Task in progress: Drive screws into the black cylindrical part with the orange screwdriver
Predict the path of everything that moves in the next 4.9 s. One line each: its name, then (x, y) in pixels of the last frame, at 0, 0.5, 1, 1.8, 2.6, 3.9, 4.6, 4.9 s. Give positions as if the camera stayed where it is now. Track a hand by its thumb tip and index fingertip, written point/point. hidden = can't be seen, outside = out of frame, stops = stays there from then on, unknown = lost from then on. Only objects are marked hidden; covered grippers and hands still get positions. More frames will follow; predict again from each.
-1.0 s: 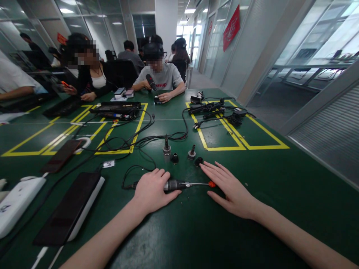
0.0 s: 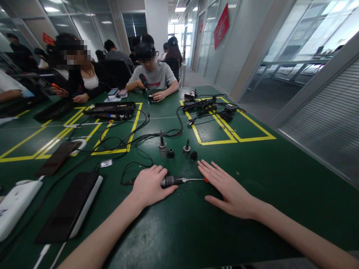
right hand: (203, 195)/(195, 166) (206, 205)/(196, 174) (210, 194)/(196, 172) (209, 179)/(197, 170) (206, 177)/(201, 176) (206, 177)/(199, 171) (208, 177)/(203, 174) (209, 176)/(204, 176)

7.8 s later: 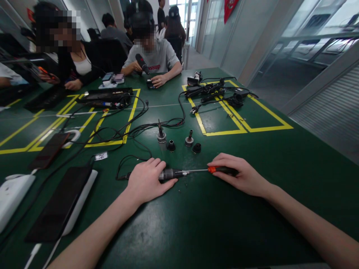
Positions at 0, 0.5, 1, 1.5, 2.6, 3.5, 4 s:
right hand: (214, 172)/(205, 169) (215, 172)/(206, 167) (214, 172)/(207, 171) (213, 173)/(206, 171) (215, 165)/(208, 166) (218, 161)/(210, 164) (218, 163)/(213, 161)

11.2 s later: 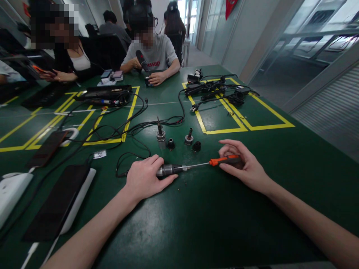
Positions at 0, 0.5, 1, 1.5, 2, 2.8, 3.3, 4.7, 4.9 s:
right hand: (218, 162)/(215, 147) (217, 164)/(214, 150) (217, 162)/(214, 151) (219, 160)/(214, 150) (219, 159)/(213, 152) (219, 159)/(213, 154) (219, 159)/(214, 156) (218, 160)/(212, 152) (218, 162)/(212, 149)

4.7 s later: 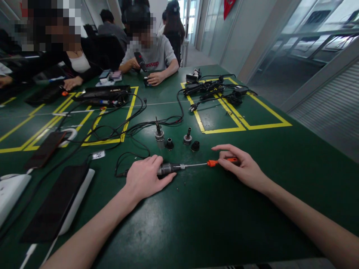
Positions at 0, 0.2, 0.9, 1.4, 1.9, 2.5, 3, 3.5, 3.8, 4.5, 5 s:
right hand: (216, 159)/(210, 152) (216, 161)/(211, 149) (218, 155)/(211, 155) (218, 154)/(213, 158) (218, 156)/(213, 159) (215, 160)/(212, 157) (216, 162)/(213, 157) (215, 162)/(212, 158) (216, 159)/(211, 162) (214, 165)/(211, 159) (214, 167)/(210, 161)

